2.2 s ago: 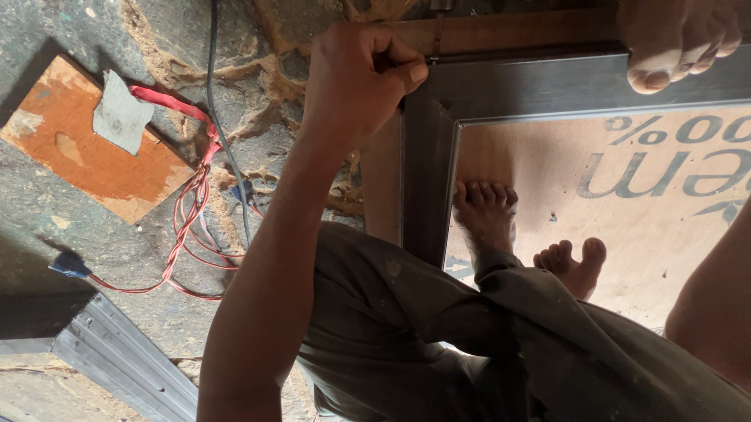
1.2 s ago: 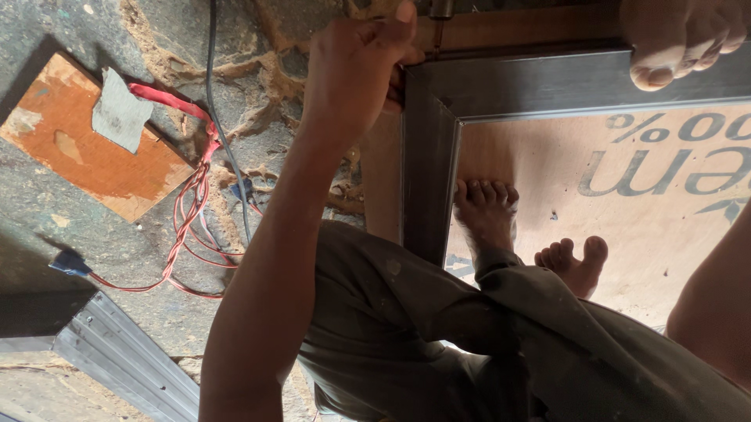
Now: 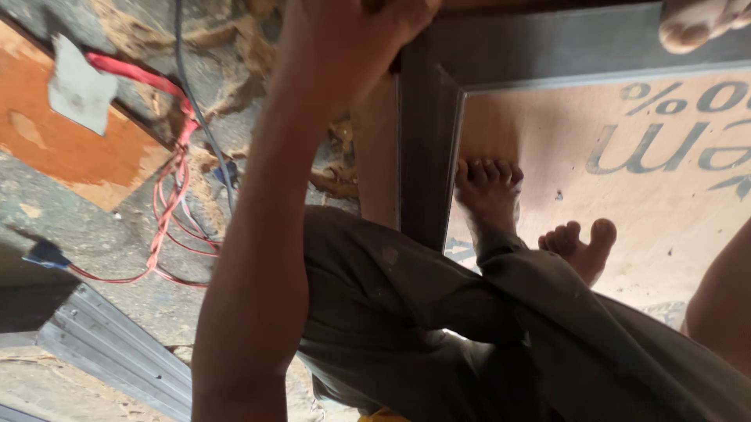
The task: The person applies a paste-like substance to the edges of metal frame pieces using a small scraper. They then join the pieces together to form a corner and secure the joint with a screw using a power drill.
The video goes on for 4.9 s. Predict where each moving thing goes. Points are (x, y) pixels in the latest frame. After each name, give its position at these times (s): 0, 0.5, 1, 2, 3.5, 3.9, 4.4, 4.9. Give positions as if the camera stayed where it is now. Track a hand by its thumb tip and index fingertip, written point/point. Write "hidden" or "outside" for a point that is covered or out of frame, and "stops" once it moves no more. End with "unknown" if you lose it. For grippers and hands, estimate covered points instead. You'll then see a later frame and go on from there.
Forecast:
dark metal frame: (472, 56) (472, 56) (472, 56) (472, 56) outside outside outside outside
right hand: (467, 178)/(470, 155) (465, 176)/(469, 152) (530, 153)/(547, 124) (458, 175)/(466, 128) outside outside outside outside

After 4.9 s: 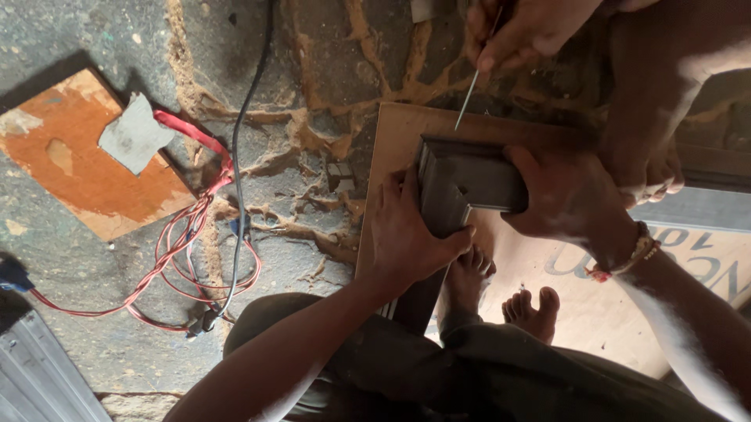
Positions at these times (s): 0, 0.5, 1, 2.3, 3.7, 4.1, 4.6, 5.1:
right hand: (501, 192)/(510, 156) (504, 196)/(514, 157) (502, 202)/(514, 163) (500, 205)/(509, 169) stops

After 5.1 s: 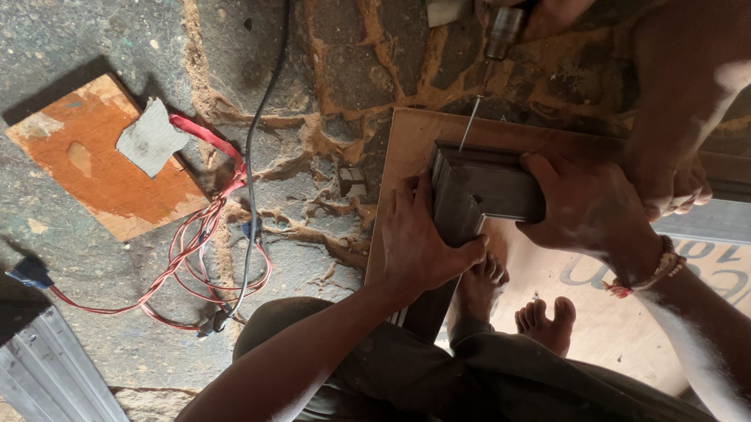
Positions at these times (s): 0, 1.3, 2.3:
right hand: (516, 201)/(529, 164) (526, 214)/(531, 162) (521, 215)/(525, 163)

